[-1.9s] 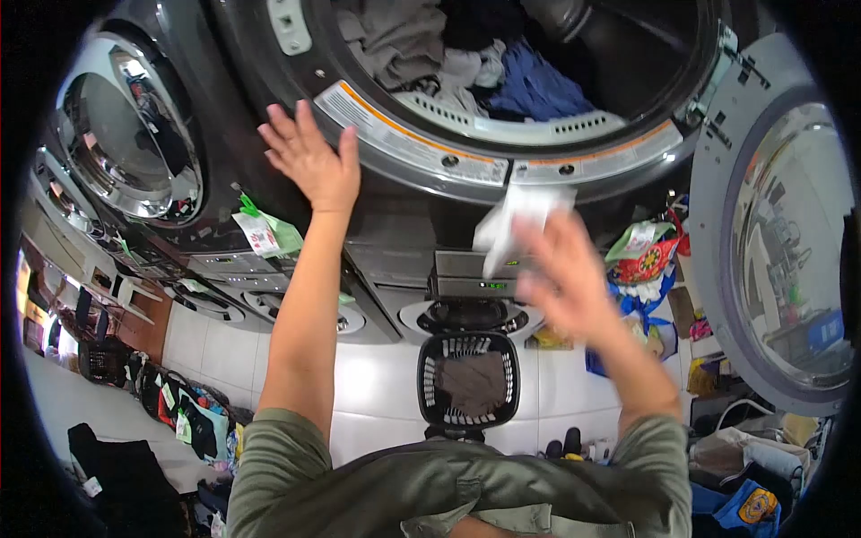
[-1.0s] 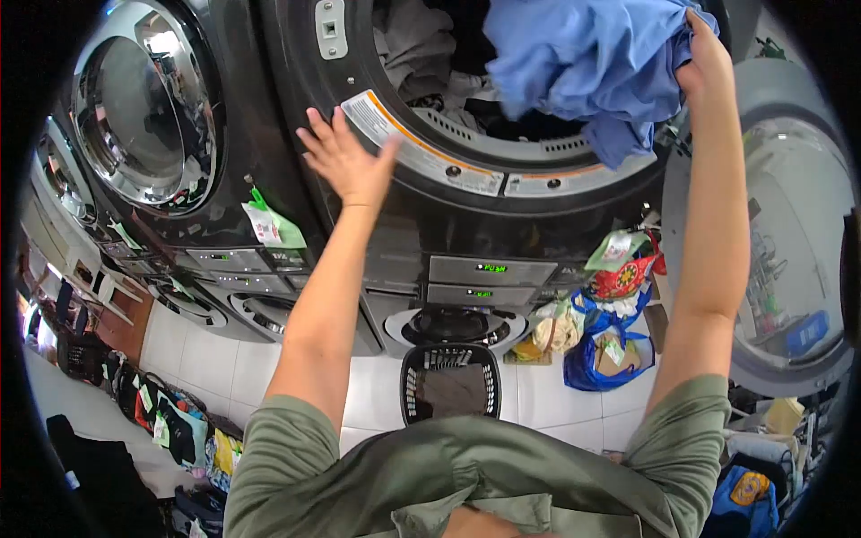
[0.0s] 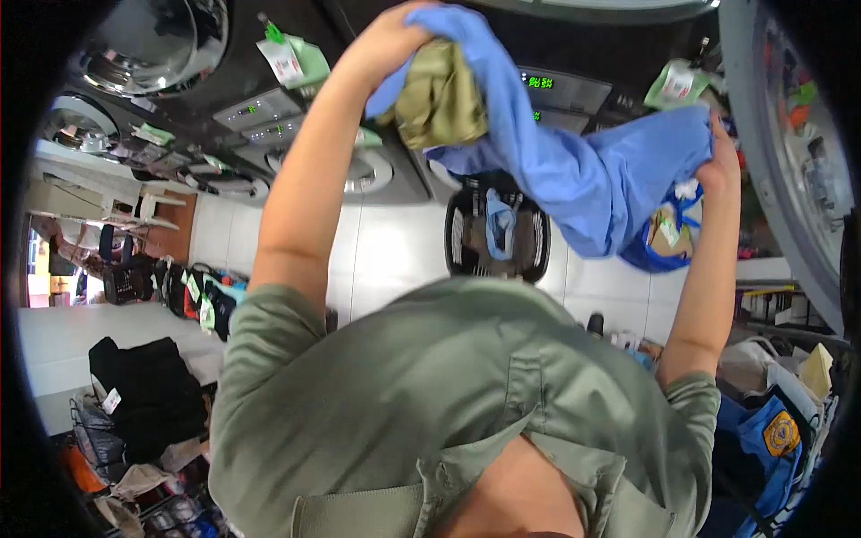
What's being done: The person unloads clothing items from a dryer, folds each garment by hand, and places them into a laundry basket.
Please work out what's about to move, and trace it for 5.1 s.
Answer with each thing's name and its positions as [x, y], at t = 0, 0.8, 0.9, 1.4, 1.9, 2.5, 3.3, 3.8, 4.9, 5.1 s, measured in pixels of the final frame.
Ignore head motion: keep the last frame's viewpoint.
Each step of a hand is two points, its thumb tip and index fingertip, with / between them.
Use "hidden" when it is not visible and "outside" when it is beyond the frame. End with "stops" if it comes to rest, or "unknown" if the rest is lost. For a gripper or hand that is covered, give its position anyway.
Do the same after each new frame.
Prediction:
periwinkle blue T-shirt: [565, 168] [555, 180] [556, 192] [559, 166] [469, 149] [460, 233] [468, 208] [458, 314] [503, 238] [503, 238]
olive green cloth: [439, 97] [476, 186] [475, 215] [485, 244] [485, 244] [485, 244] [485, 244] [485, 244] hidden hidden
left hand: [445, 20]/[450, 16] [483, 134]/[477, 139] [474, 163]/[466, 162] [568, 102]/[565, 91] outside [212, 216]/[212, 218] [356, 179]/[362, 173] [413, 326]/[408, 295] outside outside
right hand: [710, 110]/[690, 105] [673, 138]/[657, 132] [669, 139]/[654, 133] [680, 122]/[696, 124] [453, 259]/[460, 224] [721, 249]/[722, 252] [594, 185]/[574, 185] [547, 317]/[547, 299] [608, 101]/[602, 100] outside

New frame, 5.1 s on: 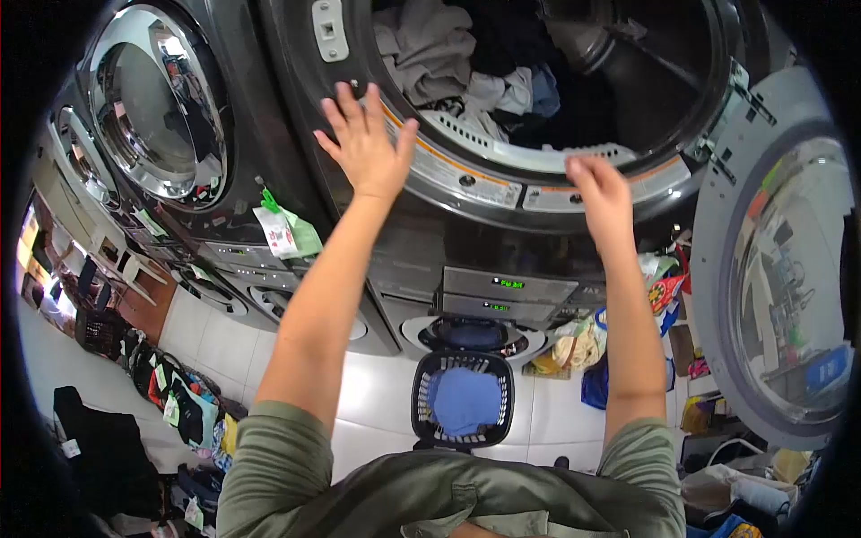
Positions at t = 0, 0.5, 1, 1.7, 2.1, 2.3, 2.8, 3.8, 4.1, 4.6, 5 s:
navy blue garment: [511, 40] [497, 22] [654, 126] [471, 328] [402, 451] [411, 433] [486, 378] [473, 404] [488, 424] [462, 404] [448, 382]
left hand: [413, 123]/[370, 89] [396, 125]/[370, 97] [422, 140]/[375, 99] [479, 411]/[478, 367] [384, 414]/[378, 395] [384, 383]/[383, 369] [396, 340]/[401, 337] [337, 383]/[327, 384] [349, 410]/[378, 411] [354, 378]/[365, 372] [358, 345]/[375, 352]
right hand: [574, 166]/[571, 162] [527, 28]/[544, 19] [743, 66]/[710, 53] [544, 320]/[582, 273] [436, 371]/[426, 365] [459, 417]/[459, 386] [570, 331]/[565, 313] [606, 396]/[605, 399] [625, 431]/[607, 443] [601, 380]/[578, 375] [540, 370]/[527, 368]

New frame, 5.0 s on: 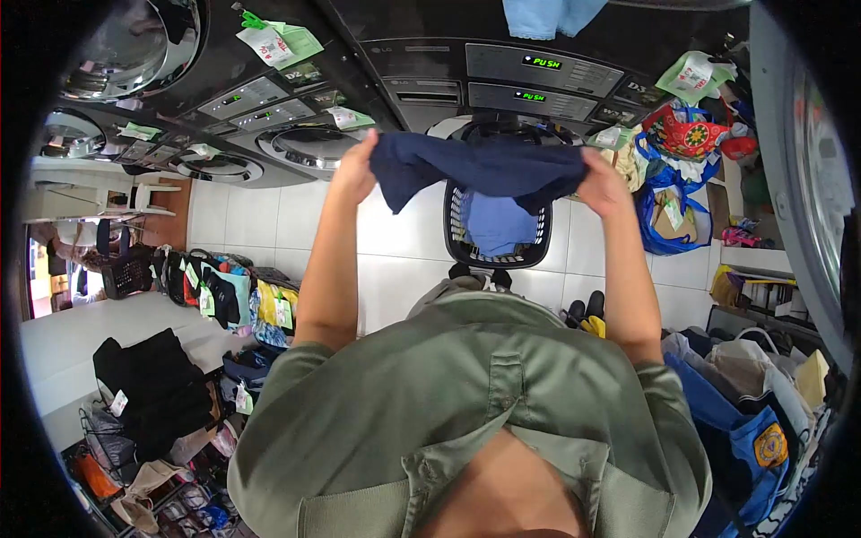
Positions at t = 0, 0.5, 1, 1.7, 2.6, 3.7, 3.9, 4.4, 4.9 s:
navy blue garment: [482, 169] [478, 203] [484, 293] [498, 218] stops
light blue pants: [549, 16] [549, 16] hidden hidden outside [543, 136] [557, 83] [557, 83] [547, 21]
black garment: hidden hidden hidden hidden hidden hidden outside [478, 85] [329, 153]
left hand: [371, 134]/[393, 142] [365, 193]/[385, 191] [415, 305]/[421, 294] [562, 255]/[561, 241] [548, 168]/[578, 125] outside outside [362, 42]/[412, 22] [291, 128]/[321, 99]
right hand: [589, 155]/[573, 152] [587, 191]/[574, 194] [545, 309]/[547, 293] [570, 205]/[554, 214] outside [635, 162]/[625, 139] [643, 26]/[620, 21] [525, 2]/[493, 0] unknown

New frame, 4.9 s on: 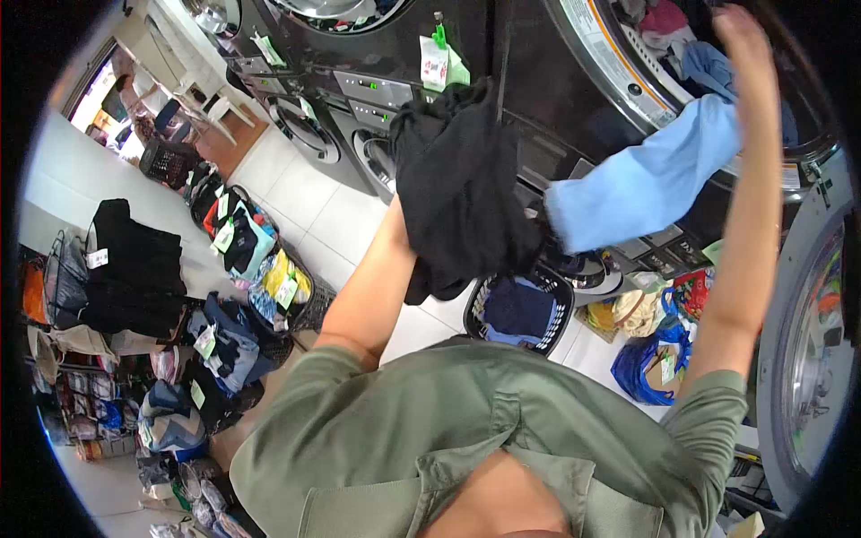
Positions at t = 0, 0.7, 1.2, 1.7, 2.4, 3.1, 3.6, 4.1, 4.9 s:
light blue pants: [652, 175] [663, 203] [663, 203] [663, 203] [663, 203] [663, 203] [663, 203] [663, 203] [695, 198]
black garment: [460, 188] [538, 223] [547, 208] [545, 300] [547, 286] [503, 347] [492, 353] [552, 315] [532, 321]
left hand: [469, 155]/[493, 148] [440, 151]/[498, 172] [417, 70]/[431, 71] [404, 207]/[446, 213] [448, 220]/[468, 228] [399, 363]/[391, 363] [418, 373]/[435, 363] [536, 326]/[532, 317] [609, 134]/[653, 172]
right hand: [721, 32]/[724, 20] [623, 157]/[612, 146] [687, 268]/[685, 257] [692, 337]/[673, 315] [633, 301]/[615, 296] [563, 394]/[577, 377] [531, 396]/[529, 391] [574, 319]/[553, 320] [593, 372]/[598, 365]

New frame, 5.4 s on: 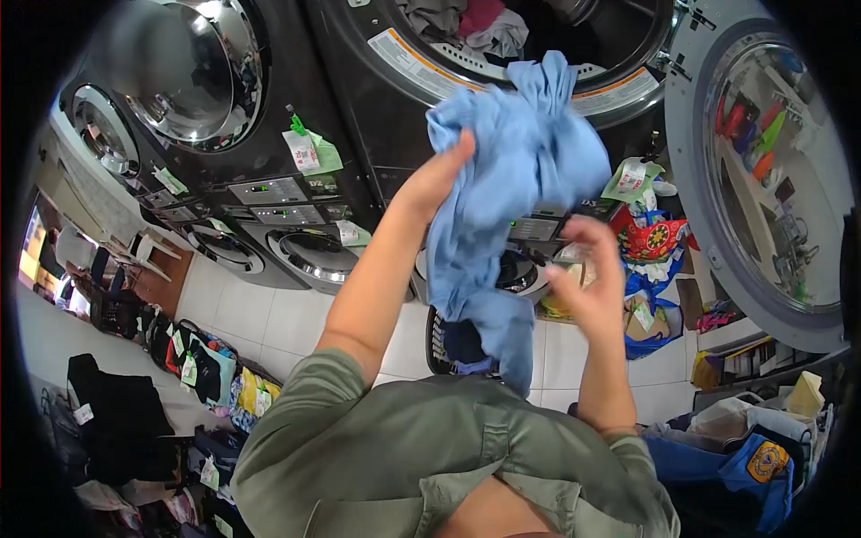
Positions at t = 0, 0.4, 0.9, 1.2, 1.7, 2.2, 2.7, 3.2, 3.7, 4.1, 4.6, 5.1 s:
light blue pants: [498, 182] [417, 252] [378, 294] [466, 286] [453, 257] [502, 164] [549, 197] [619, 232] [567, 287] [499, 333] [462, 363] [476, 351]
left hand: [472, 132]/[502, 135] [370, 261]/[389, 225] [299, 272]/[293, 241] [423, 323]/[415, 304] [349, 208]/[357, 197] [428, 251]/[405, 235] [474, 282]/[476, 270] [518, 316]/[541, 345] [433, 287]/[435, 279] [394, 316]/[444, 328] [414, 322]/[431, 332] [439, 367]/[436, 378]
right hand: [538, 286]/[560, 243] [425, 300]/[411, 257] [452, 242]/[460, 234] [462, 197]/[456, 190] [549, 143]/[540, 146] [561, 79]/[544, 47] [628, 102]/[608, 78] [705, 134]/[690, 109] [743, 238]/[734, 209] [597, 303]/[583, 294] [521, 334]/[518, 334] [510, 381]/[513, 386]

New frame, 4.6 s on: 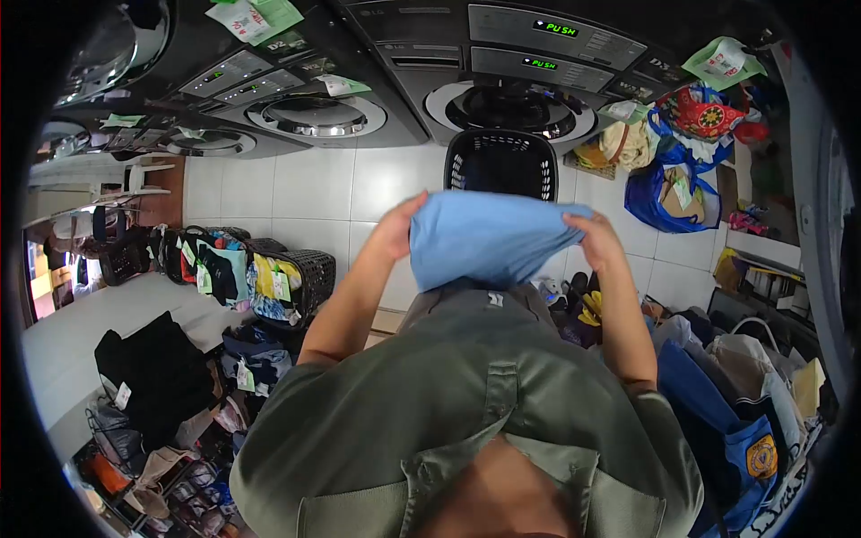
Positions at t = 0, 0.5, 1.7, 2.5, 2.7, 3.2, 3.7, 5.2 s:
light blue pants: [487, 237] [501, 209] [498, 199] stops
gray garment: hidden hidden hidden hidden hidden [549, 6] [484, 103] [571, 190]
left hand: [425, 198]/[448, 209] [460, 237]/[456, 247] unknown
right hand: [565, 221]/[559, 216] [540, 253]/[544, 257] unknown

